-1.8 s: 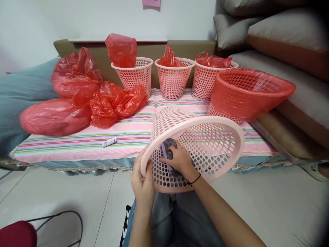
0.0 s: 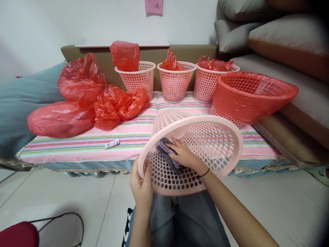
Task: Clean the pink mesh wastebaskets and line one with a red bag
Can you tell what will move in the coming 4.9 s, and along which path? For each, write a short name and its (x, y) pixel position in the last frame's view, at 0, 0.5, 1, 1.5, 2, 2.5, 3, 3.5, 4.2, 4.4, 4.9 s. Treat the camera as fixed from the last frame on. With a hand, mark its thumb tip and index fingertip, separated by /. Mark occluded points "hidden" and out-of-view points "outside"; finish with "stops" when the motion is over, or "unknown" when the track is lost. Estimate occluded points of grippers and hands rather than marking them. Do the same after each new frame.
pink mesh wastebasket: (189, 151) (190, 151) (191, 151) (190, 150) (192, 151) (190, 151) (192, 150) (192, 151) (196, 153) (196, 152) (192, 148)
gray and purple cleaning cloth: (170, 154) (172, 155) (171, 156) (171, 156) (171, 155) (170, 152) (178, 144) (172, 153) (175, 188) (176, 187) (171, 173)
left hand: (150, 161)/(146, 154) (150, 161)/(146, 153) (151, 161)/(147, 153) (151, 161)/(147, 154) (152, 161)/(148, 154) (151, 161)/(147, 154) (154, 160)/(150, 151) (155, 161)/(151, 152) (159, 166)/(159, 152) (160, 166)/(160, 152) (157, 162)/(155, 149)
right hand: (168, 155)/(164, 145) (187, 160)/(179, 157) (178, 151)/(171, 151) (166, 151)/(162, 144) (169, 152)/(165, 145) (165, 158)/(165, 151) (173, 143)/(170, 138) (173, 156)/(167, 151) (177, 194)/(166, 181) (178, 194)/(168, 181) (176, 181)/(168, 170)

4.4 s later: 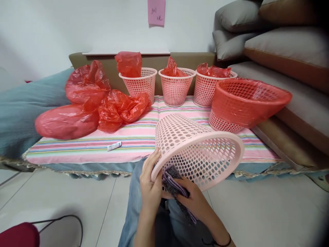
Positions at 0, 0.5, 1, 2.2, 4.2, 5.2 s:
gray and purple cleaning cloth: (176, 188) (171, 174) (185, 165) (185, 207) (181, 162) (180, 162)
left hand: (161, 166)/(161, 153) (158, 163)/(156, 150) (165, 162)/(164, 149) (154, 158)/(140, 142) (161, 170)/(154, 156) (158, 164)/(157, 152)
right hand: (178, 195)/(168, 182) (176, 182)/(168, 172) (183, 167)/(180, 162) (191, 217)/(173, 203) (184, 159)/(179, 154) (173, 167)/(174, 154)

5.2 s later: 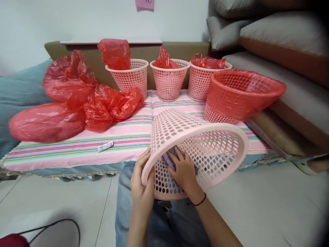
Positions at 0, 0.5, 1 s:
gray and purple cleaning cloth: (176, 161) (175, 179) (171, 146)
left hand: (152, 166)/(150, 154) (148, 154)/(140, 139) (153, 145)/(157, 125)
right hand: (169, 166)/(169, 153) (179, 180)/(165, 164) (168, 152)/(165, 146)

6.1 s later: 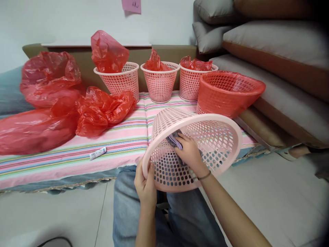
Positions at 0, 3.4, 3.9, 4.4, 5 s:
pink mesh wastebasket: (189, 148) (178, 159) (181, 155) (181, 155) (187, 153)
gray and purple cleaning cloth: (177, 143) (176, 175) (171, 173) (177, 168) (176, 169)
left hand: (152, 163)/(148, 156) (139, 172)/(134, 164) (142, 173)/(136, 164) (142, 172)/(137, 163) (147, 172)/(142, 160)

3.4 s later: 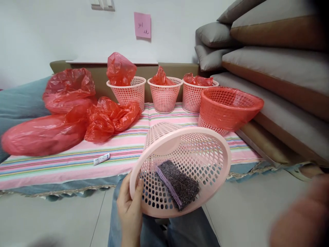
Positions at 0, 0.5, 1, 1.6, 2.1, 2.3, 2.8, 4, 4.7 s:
pink mesh wastebasket: (179, 168) (183, 165) (183, 164) (188, 163) (185, 159) (188, 158) (191, 159) (182, 161) (185, 162)
gray and purple cleaning cloth: (177, 184) (173, 183) (178, 178) (177, 179) (177, 175) (177, 175) (177, 169) (173, 182) (172, 185)
left hand: (142, 179)/(137, 170) (144, 179)/(139, 170) (145, 178)/(140, 169) (149, 179)/(145, 167) (151, 161)/(146, 149) (155, 158)/(151, 146) (159, 160)/(156, 147) (142, 166)/(140, 157) (147, 168)/(145, 160)

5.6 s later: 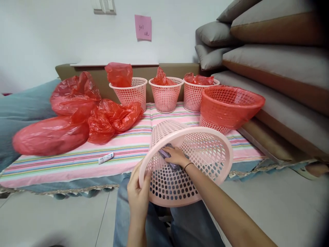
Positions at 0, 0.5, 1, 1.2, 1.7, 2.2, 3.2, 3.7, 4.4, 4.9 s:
pink mesh wastebasket: (185, 162) (187, 158) (185, 153) (188, 153) (191, 152) (186, 148) (188, 166) (185, 164) (183, 164) (187, 163)
gray and purple cleaning cloth: (170, 156) (170, 158) (182, 199) (178, 192) (173, 152) (174, 157) (184, 194) (167, 158) (185, 191) (177, 157)
left hand: (150, 171)/(146, 161) (156, 177)/(145, 173) (155, 169)/(143, 162) (155, 164)/(147, 155) (159, 155)/(156, 145) (154, 149)/(147, 140) (155, 172)/(147, 160) (149, 171)/(143, 163) (148, 171)/(142, 164) (155, 172)/(150, 160)
right hand: (166, 158)/(160, 148) (168, 162)/(162, 152) (190, 210)/(165, 188) (186, 202)/(162, 181) (170, 150)/(165, 143) (171, 159)/(166, 156) (182, 191)/(168, 173) (160, 162)/(162, 152) (181, 186)/(171, 168) (170, 159)/(168, 152)

